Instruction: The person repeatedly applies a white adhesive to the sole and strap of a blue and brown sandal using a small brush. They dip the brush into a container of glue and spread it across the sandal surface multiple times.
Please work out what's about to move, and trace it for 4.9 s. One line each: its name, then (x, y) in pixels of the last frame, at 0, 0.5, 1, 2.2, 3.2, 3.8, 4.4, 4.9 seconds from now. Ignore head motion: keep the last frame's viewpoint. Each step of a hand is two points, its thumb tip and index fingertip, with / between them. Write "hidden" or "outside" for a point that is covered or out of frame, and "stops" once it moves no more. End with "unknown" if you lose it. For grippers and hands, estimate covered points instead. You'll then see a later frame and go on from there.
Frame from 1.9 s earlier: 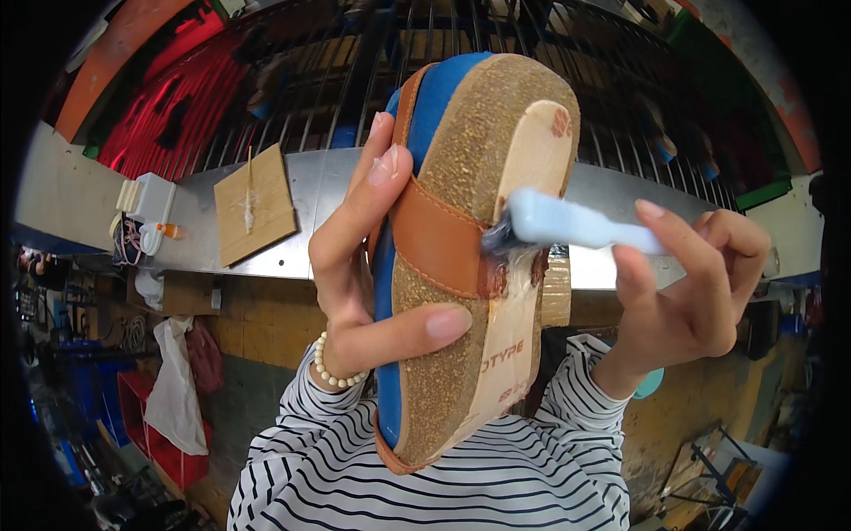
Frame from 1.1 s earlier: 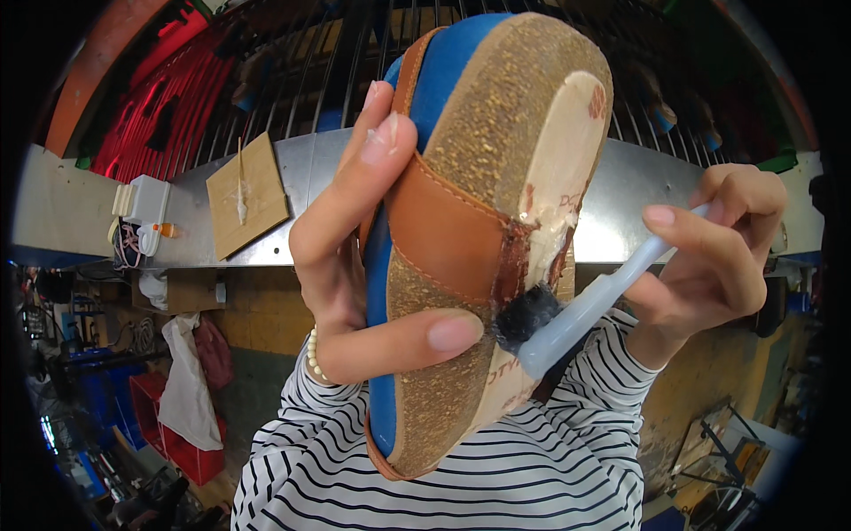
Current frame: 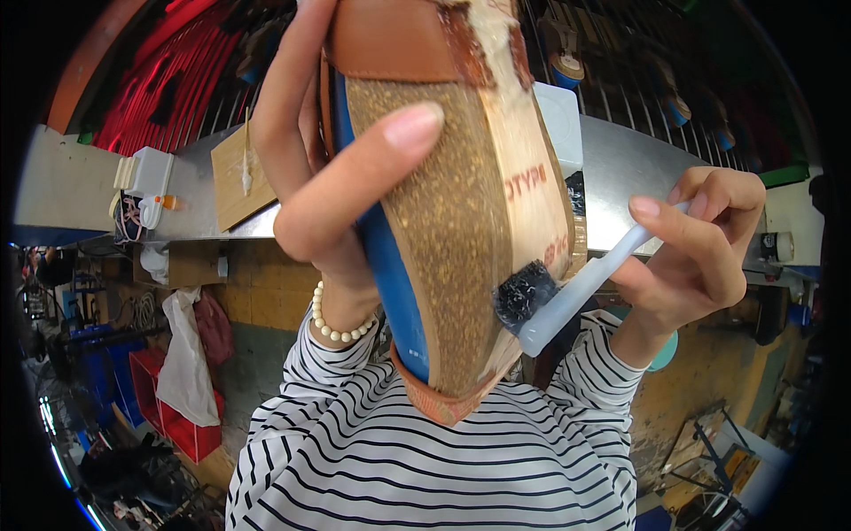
pale blue glue brush with black bristles: (588, 283) (550, 288) (551, 282) (489, 252) (476, 340) (530, 186) (670, 141) (649, 190)
brown cork sandal on a blue last: (452, 179) (357, 176) (361, 212) (310, 197) (324, 252) (459, 216) (300, 79) (441, 14)
left hand: (482, 134)/(381, 91) (400, 85)/(306, 53) (424, 116)/(324, 71) (381, 127)/(242, 96) (309, 141)/(230, 111) (425, 160)/(392, 152) (266, 121)/(325, 66) (415, 16)/(441, 16)
right hand: (566, 287)/(629, 206) (543, 279)/(594, 215) (545, 283)/(599, 211) (488, 289)/(539, 222) (481, 334)/(525, 277) (547, 209)/(590, 166) (664, 158)/(665, 163) (651, 198)/(651, 198)

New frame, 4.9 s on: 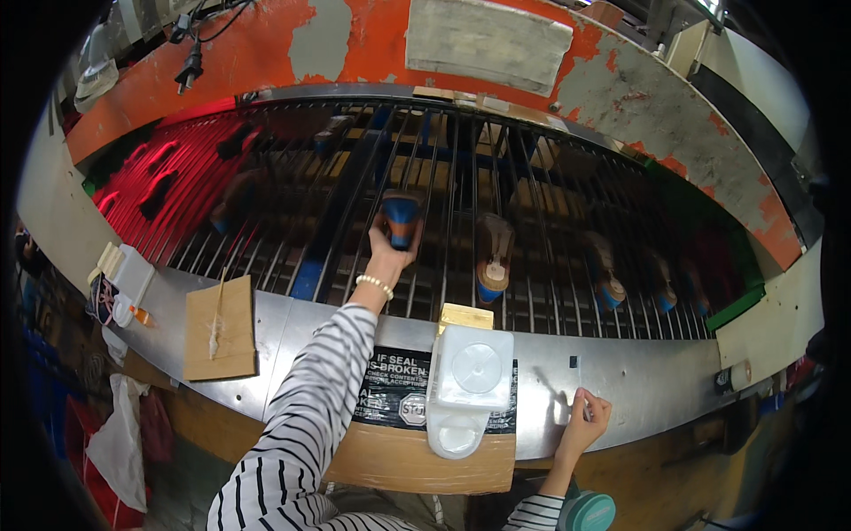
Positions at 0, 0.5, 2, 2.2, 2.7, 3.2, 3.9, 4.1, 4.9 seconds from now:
pale blue glue brush with black bristles: (580, 386) (579, 389) (489, 439) (509, 441) (492, 505) (479, 482) (495, 516) (498, 528) (500, 500)
brown cork sandal on a blue last: (493, 258) (493, 258) (149, 442) (197, 430) (367, 439) (410, 464) (420, 471) (427, 478) (418, 473)
left hand: (380, 210)/(404, 212) (518, 238)/(495, 215) (138, 438)/(160, 410) (182, 437)/(227, 423) (316, 507)/(336, 400) outside/(368, 421) outside/(378, 451) outside/(389, 460) outside/(375, 425)
right hand: (580, 394)/(581, 393) (577, 398)/(580, 396) (502, 447)/(517, 439) (523, 449)/(538, 447) (488, 520)/(538, 474) (495, 497)/(550, 469) (491, 525)/(545, 465) outside/(542, 469) (503, 511)/(556, 465)

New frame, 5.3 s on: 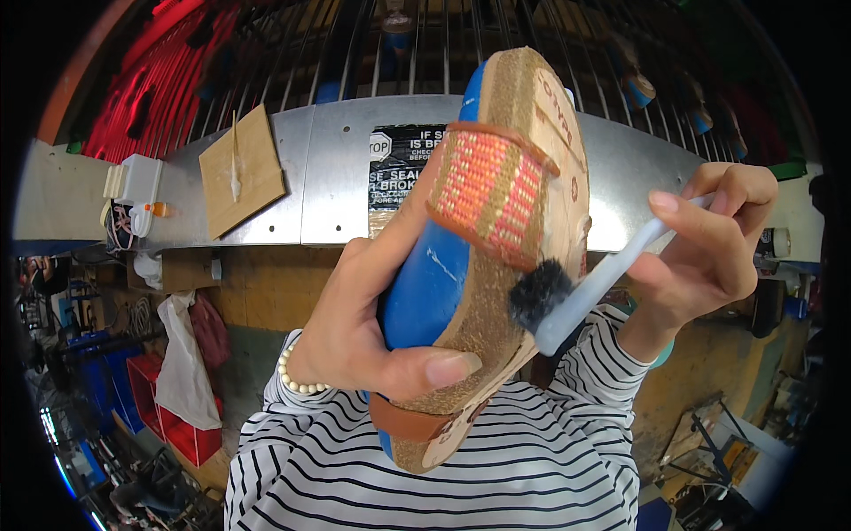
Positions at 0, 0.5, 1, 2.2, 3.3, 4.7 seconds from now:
pale blue glue brush with black bristles: (601, 276) (575, 317) (577, 297) (583, 225) (556, 362) (566, 328)
brown cork sandal on a blue last: (485, 252) (458, 235) (436, 232) (274, 218) (300, 197) (454, 236)
left hand: (467, 370)/(441, 197) (407, 269)/(409, 86) (293, 195)/(360, 63) (141, 192)/(231, 104) (154, 280)/(146, 188) (308, 160)/(411, 101)
right hand: (592, 279)/(656, 193) (577, 322)/(658, 242) (576, 313)/(644, 213) (594, 235)/(613, 230) (549, 371)/(601, 296) (568, 320)/(595, 266)

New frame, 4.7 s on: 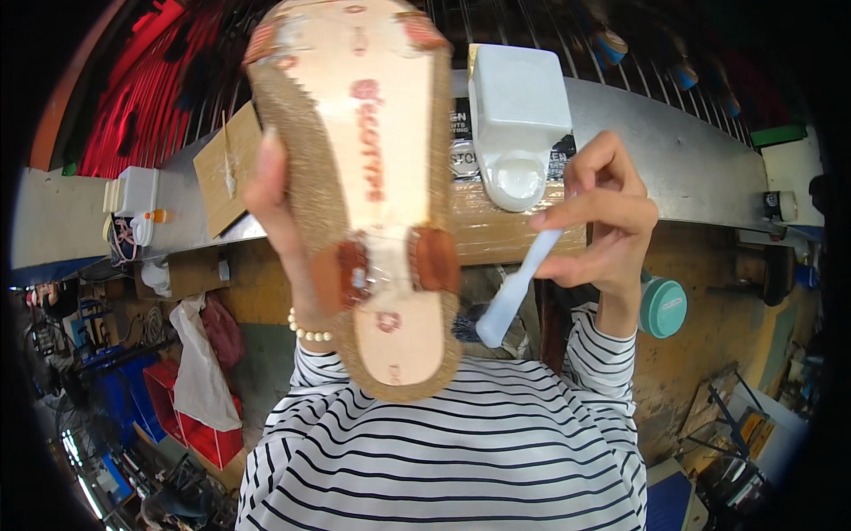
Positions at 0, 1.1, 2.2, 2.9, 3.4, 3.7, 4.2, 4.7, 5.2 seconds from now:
pale blue glue brush with black bristles: (519, 283) (583, 221) (583, 261) (614, 291) (604, 295) (617, 228) (587, 311) (632, 313) (602, 293)
brown cork sandal on a blue last: (366, 192) (388, 160) (419, 156) (465, 172) (445, 180) (464, 174) (419, 174) (422, 188) (499, 214)
left hand: (231, 148)/(311, 83) (298, 146)/(235, 51) (210, 229)/outside (283, 141)/(216, 25) (438, 89)/(297, 18) (456, 93)/(300, 20) (455, 89)/(248, 27) (459, 117)/(288, 24) (508, 187)/(416, 64)
right hand: (523, 275)/(541, 214) (563, 247)/(636, 167) (586, 249)/(652, 162) (602, 290)/(669, 212) (600, 291)/(642, 203) (597, 263)/(663, 183) (573, 309)/(626, 226) (583, 317)/(647, 238) (593, 288)/(655, 204)

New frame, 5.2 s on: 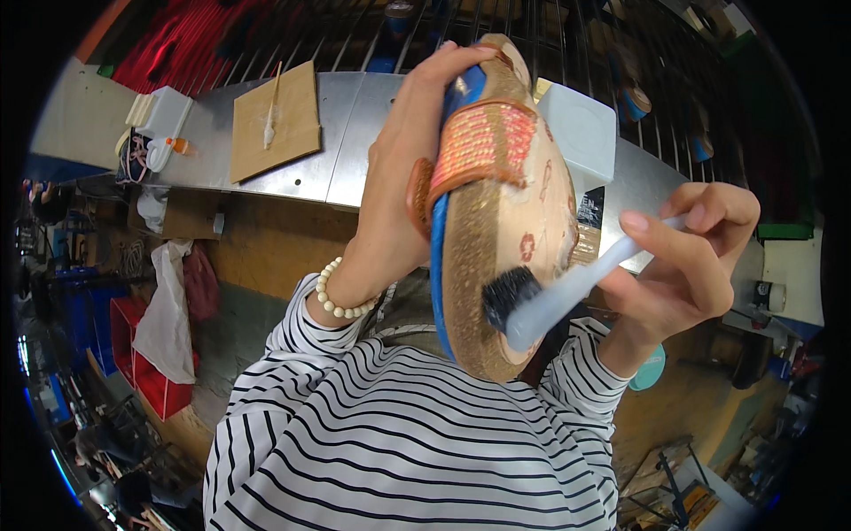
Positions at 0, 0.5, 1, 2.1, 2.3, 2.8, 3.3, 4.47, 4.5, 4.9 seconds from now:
pale blue glue brush with black bristles: (574, 284) (576, 292) (553, 261) (642, 224) (635, 220) (633, 220) (644, 215) (579, 240) (580, 240) (617, 238)
brown cork sandal on a blue last: (499, 212) (504, 254) (454, 275) outside stops
brown cork sandal on a bright blue last: (632, 90) (632, 90) (632, 90) (632, 90) (632, 90) (623, 78) outside (346, 146) (361, 153) (506, 160)
left hand: (513, 186)/(466, 71) (536, 314)/(574, 192) (468, 351)/(534, 233) (470, 46)/(486, 55) (472, 1)/(485, 43) (633, 103)/(615, 91) outside (269, 146)/(359, 117) (286, 152)/(374, 120) (449, 228)/(484, 147)
right hand: (567, 279)/(630, 219) (565, 304)/(629, 212) (571, 267)/(578, 193) (643, 235)/(648, 237) (638, 236)/(643, 238) (637, 238)/(643, 241) (645, 231)/(651, 231) (599, 246)/(610, 251) (596, 244)/(607, 250) (608, 260)/(670, 194)

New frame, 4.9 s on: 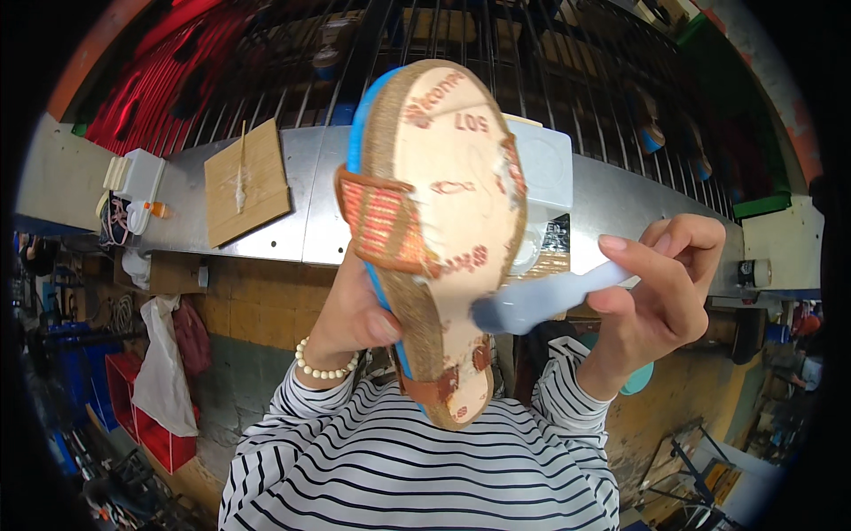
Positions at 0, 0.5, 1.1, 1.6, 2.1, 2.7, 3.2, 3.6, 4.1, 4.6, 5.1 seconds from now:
pale blue glue brush with black bristles: (558, 292) (581, 198) (584, 312) (559, 307) (583, 274) (581, 305) (555, 359) (549, 346) (549, 350) (543, 299) (537, 346)
brown cork sandal on a bright blue last: (436, 239) (491, 262) (496, 274) (469, 265) (482, 281) (487, 295) (462, 297) (416, 263) (431, 276) (342, 224) (329, 215)
left hand: (386, 318)/(430, 205) (446, 420)/(467, 227) (457, 439)/(479, 227) (413, 344)/(454, 218) (451, 353)/(462, 227) (451, 356)/(472, 227) (375, 278)/(462, 155) (319, 157)/(361, 87) (340, 155)/(371, 96) (201, 237)/(225, 152) (189, 217)/(211, 157)
right hand: (551, 313)/(612, 238) (598, 226)/(640, 203) (569, 323)/(619, 239) (541, 304)/(593, 247) (579, 283)/(635, 230) (569, 307)/(624, 237) (550, 361)/(602, 296) (543, 336)/(584, 278) (540, 361)/(586, 283) (556, 317)/(595, 268) (529, 344)/(573, 290)

